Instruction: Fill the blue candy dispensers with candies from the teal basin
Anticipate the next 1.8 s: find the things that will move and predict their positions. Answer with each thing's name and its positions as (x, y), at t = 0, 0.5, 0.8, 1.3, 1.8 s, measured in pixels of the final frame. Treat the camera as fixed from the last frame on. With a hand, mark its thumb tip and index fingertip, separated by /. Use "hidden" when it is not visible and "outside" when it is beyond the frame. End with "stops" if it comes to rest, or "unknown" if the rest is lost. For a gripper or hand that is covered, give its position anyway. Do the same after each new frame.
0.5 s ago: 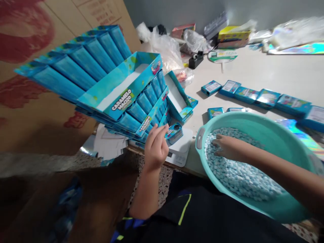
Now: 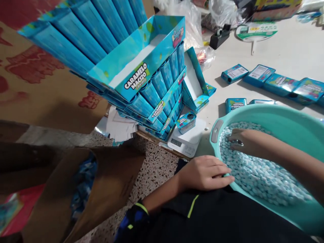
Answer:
blue candy dispenser: (186, 122) (186, 122) (187, 119) hidden outside
left hand: (226, 181)/(231, 186) (219, 173)/(228, 171) (200, 122)/(189, 110) unknown

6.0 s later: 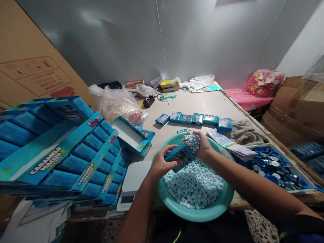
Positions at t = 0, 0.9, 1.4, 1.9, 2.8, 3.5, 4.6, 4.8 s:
handful of pale blue candies: hidden (196, 141) (192, 145) (191, 144) (188, 148) hidden hidden hidden
left hand: (180, 163)/(178, 148) (187, 165)/(186, 157) (188, 163)/(188, 154) (188, 165)/(187, 154) (185, 156)/(185, 151) (179, 153)/(180, 151) (181, 155)/(177, 150) unknown

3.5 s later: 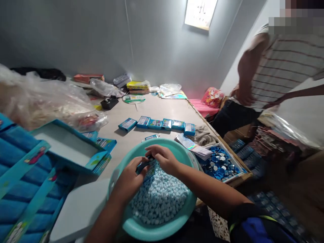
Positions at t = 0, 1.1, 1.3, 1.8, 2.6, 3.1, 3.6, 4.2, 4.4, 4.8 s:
handful of pale blue candies: hidden hidden hidden hidden hidden hidden (146, 183) (167, 157) (162, 156) (157, 163)
right hand: (153, 156)/(145, 151) (146, 162)/(148, 160) (146, 161)/(149, 161) (144, 158)/(148, 164) (144, 164)/(149, 167) (162, 208)/(164, 172) (146, 200)/(151, 185) (159, 151)/(163, 150) (158, 148)/(162, 147) (154, 152)/(159, 153)

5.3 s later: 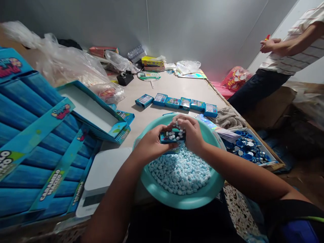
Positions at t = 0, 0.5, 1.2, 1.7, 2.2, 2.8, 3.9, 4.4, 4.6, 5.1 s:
blue candy dispenser: (172, 137) (164, 135) (164, 133) (143, 131) (102, 171) (102, 175) (102, 175) (137, 159) (149, 154) (176, 142)
left hand: (178, 145)/(172, 132) (174, 139)/(163, 122) (172, 136)/(166, 129) (151, 132)/(139, 121) (110, 171)/(79, 160) (195, 193)/(192, 189) (179, 197)/(177, 195) unknown
right hand: (177, 121)/(180, 129) (169, 134)/(166, 140) (176, 128)/(169, 128) (174, 123)/(168, 124) (170, 163)/(166, 156) (179, 164)/(176, 166) (190, 178)/(187, 179) (183, 185)/(174, 164) (183, 190)/(174, 172) (180, 170)/(187, 171)

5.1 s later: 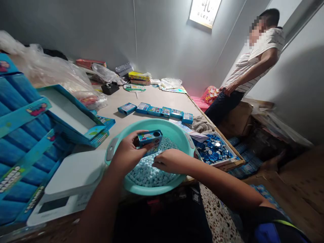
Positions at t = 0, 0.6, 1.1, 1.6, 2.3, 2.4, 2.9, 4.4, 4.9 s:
blue candy dispenser: (149, 140) (152, 147) (153, 144) (146, 140) (143, 141) (145, 142) (84, 147) (80, 158) (80, 158)
left hand: (154, 141)/(148, 131) (156, 152)/(155, 142) (155, 148)/(153, 135) (152, 144)/(147, 133) (147, 146)/(141, 133) (149, 147)/(144, 134) (99, 153)/(64, 145) unknown
right hand: (152, 167)/(159, 169) (162, 113)/(161, 125) (165, 119)/(161, 126) (154, 132)/(151, 132) (150, 135)/(155, 127) (150, 137)/(153, 128) (146, 151)/(145, 147) (144, 177)/(150, 171) (148, 178)/(152, 172)

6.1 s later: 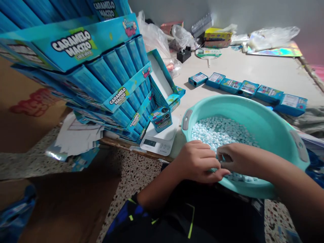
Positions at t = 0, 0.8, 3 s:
blue candy dispenser: (161, 119) (181, 113) (159, 122)
left hand: (231, 176)/(216, 172) (184, 116)/(191, 100) unknown
right hand: (221, 165)/(225, 166) (218, 167)/(213, 155) (218, 167)/(211, 161)

